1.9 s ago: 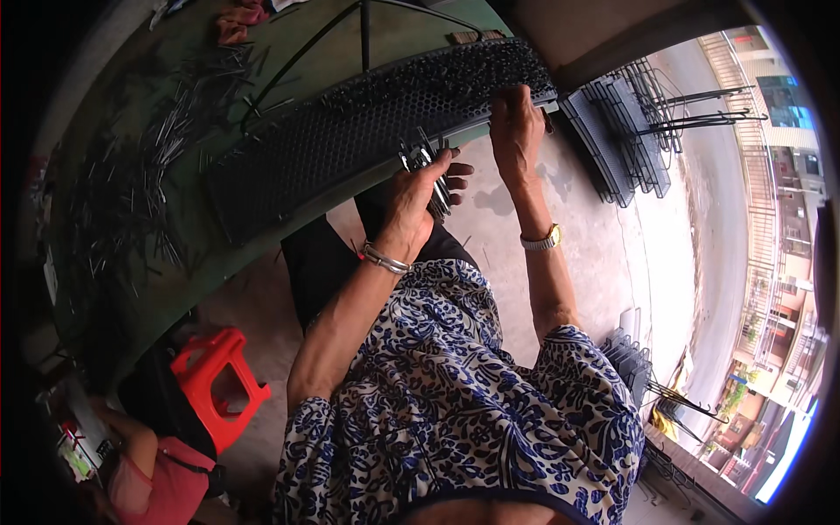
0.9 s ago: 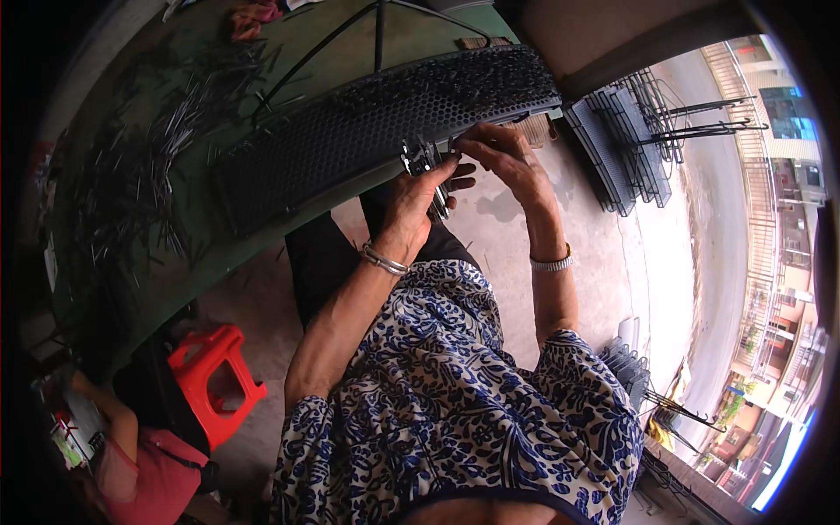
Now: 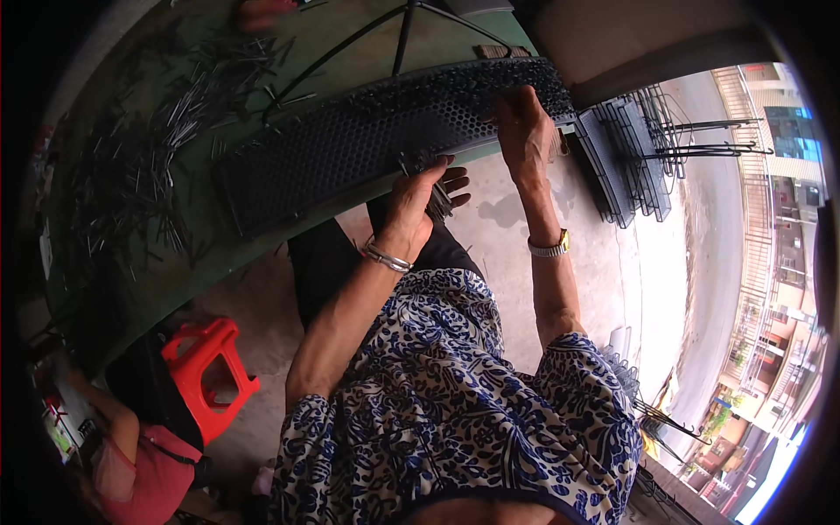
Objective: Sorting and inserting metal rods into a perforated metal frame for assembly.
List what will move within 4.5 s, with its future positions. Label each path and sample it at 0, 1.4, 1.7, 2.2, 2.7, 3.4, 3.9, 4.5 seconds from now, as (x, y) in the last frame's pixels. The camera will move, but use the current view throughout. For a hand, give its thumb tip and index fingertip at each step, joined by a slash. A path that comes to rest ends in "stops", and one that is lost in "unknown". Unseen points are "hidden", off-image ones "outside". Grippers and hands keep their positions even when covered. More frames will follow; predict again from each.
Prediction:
left hand: (445, 158)/(453, 159) (451, 160)/(461, 158) (452, 160)/(461, 161) (454, 161)/(464, 165) (456, 162)/(467, 166) (454, 160)/(468, 166) (463, 164)/(475, 174) (466, 163)/(479, 175)

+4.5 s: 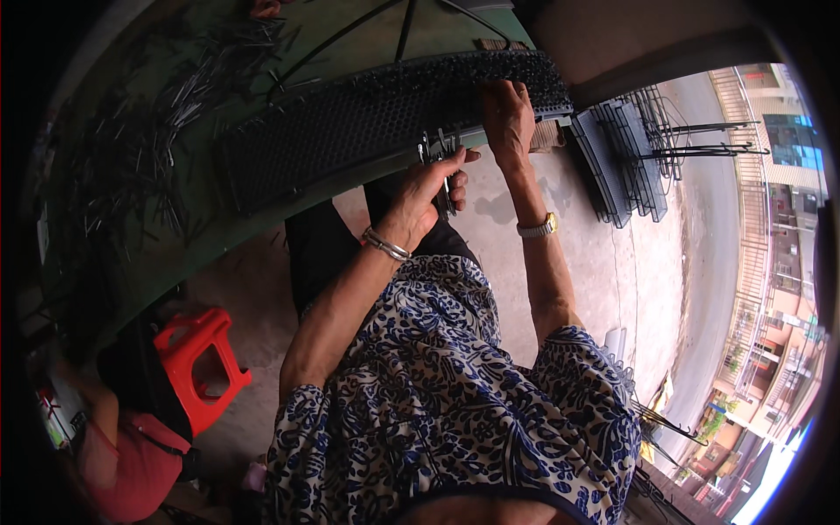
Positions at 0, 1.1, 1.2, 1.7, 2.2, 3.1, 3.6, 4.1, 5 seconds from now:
bundle of thin metal rods: (442, 165) (443, 168) (444, 169) (448, 165) (451, 168) (460, 175) (464, 178) (451, 171) (444, 171)
left hand: (464, 147)/(478, 160) (469, 151)/(480, 164) (473, 154)/(482, 164) (477, 154)/(482, 161) (479, 159)/(481, 173) (492, 165)/(495, 187) (495, 175)/(494, 195) (483, 162)/(490, 172) (474, 154)/(478, 166)
right hand: (487, 92)/(487, 84) (493, 103)/(494, 94) (494, 105)/(496, 97) (484, 140)/(478, 145) (521, 104)/(524, 102) (495, 110)/(494, 104) (498, 147)/(491, 144) (503, 107)/(503, 103) (485, 146)/(478, 150)

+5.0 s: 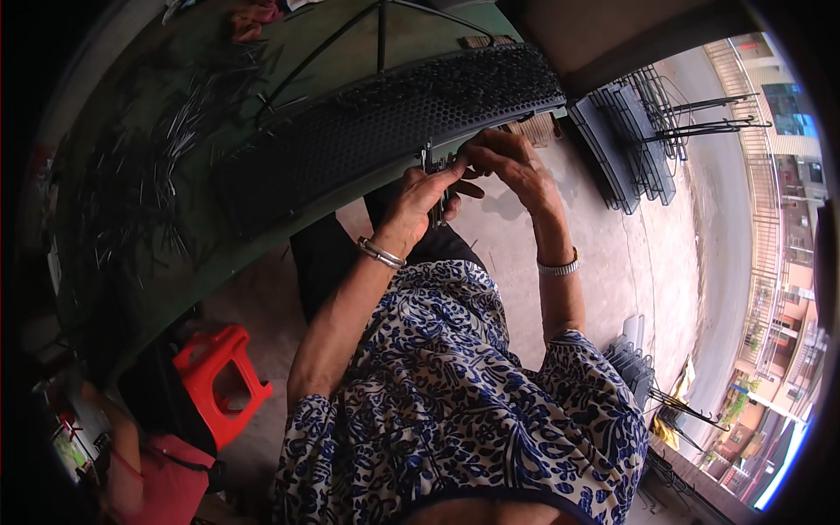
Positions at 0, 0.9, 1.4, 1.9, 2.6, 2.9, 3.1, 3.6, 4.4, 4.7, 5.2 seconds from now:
bundle of thin metal rods: (437, 177) (425, 179) (425, 171) (444, 175) (447, 122) (438, 141) (440, 154) (443, 174) (427, 172) stops
left hand: (466, 158)/(472, 169) (437, 153)/(442, 154) (440, 146)/(448, 151) (467, 165)/(473, 169) (476, 120)/(471, 121) (460, 128)/(471, 145) (459, 142)/(462, 153) (469, 162)/(470, 164) (438, 150)/(449, 155) (443, 156)/(454, 154) (444, 154)/(453, 159)
right hand: (475, 149)/(469, 153) (457, 82)/(460, 82) (454, 89)/(451, 77) (445, 102)/(430, 131) (489, 119)/(458, 112) (474, 136)/(453, 127) (479, 136)/(450, 141) (476, 140)/(467, 144) (488, 103)/(486, 103) (480, 89)/(482, 87) (466, 92)/(467, 89)

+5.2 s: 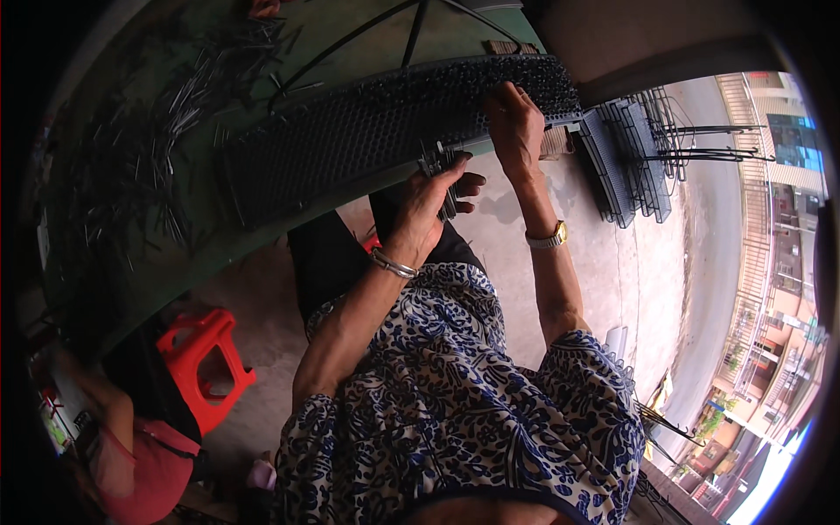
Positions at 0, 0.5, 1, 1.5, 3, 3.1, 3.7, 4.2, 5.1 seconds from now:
right hand: (489, 99)/(490, 95) (489, 102)/(490, 96) (491, 113)/(492, 101) (485, 163)/(479, 162) (491, 147)/(486, 149) (489, 148)/(484, 150) (519, 124)/(514, 124) (517, 111)/(517, 109) (499, 105)/(500, 103)

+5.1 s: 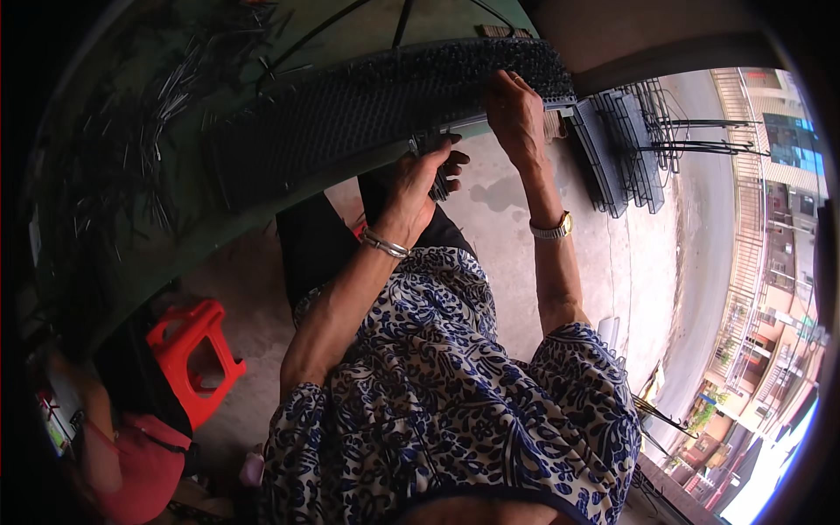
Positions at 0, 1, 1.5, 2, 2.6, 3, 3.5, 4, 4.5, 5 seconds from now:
bundle of thin metal rods: (432, 161) (433, 163) (430, 163) (428, 162) (421, 162) (420, 159) (420, 155) (421, 156) (417, 157) (412, 158)
right hand: (489, 87)/(490, 85) (492, 95)/(492, 87) (489, 103)/(493, 92) (463, 135)/(460, 134) (490, 72)/(491, 70) (471, 67)/(477, 68) (460, 70)/(465, 68) (456, 71)/(461, 67) (451, 109)/(447, 102) (476, 111)/(473, 112)

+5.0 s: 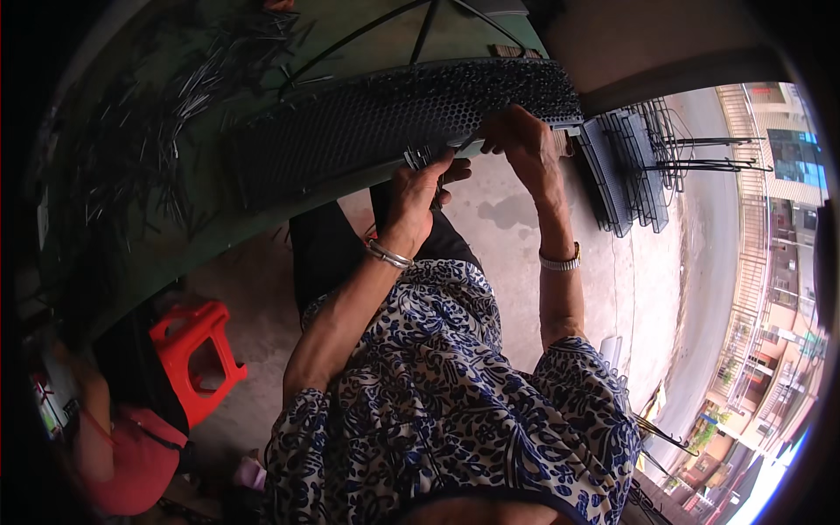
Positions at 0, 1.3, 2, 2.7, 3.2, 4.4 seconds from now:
left hand: (455, 152)/(458, 153) (448, 150)/(458, 151) (465, 163)/(469, 161) (445, 153)/(452, 150) (447, 155)/(455, 158) (466, 169)/(467, 163)
right hand: (490, 127)/(486, 128) (484, 102)/(485, 94) (474, 152)/(468, 150) (508, 111)/(506, 109) (492, 115)/(492, 106) (481, 160)/(468, 157)

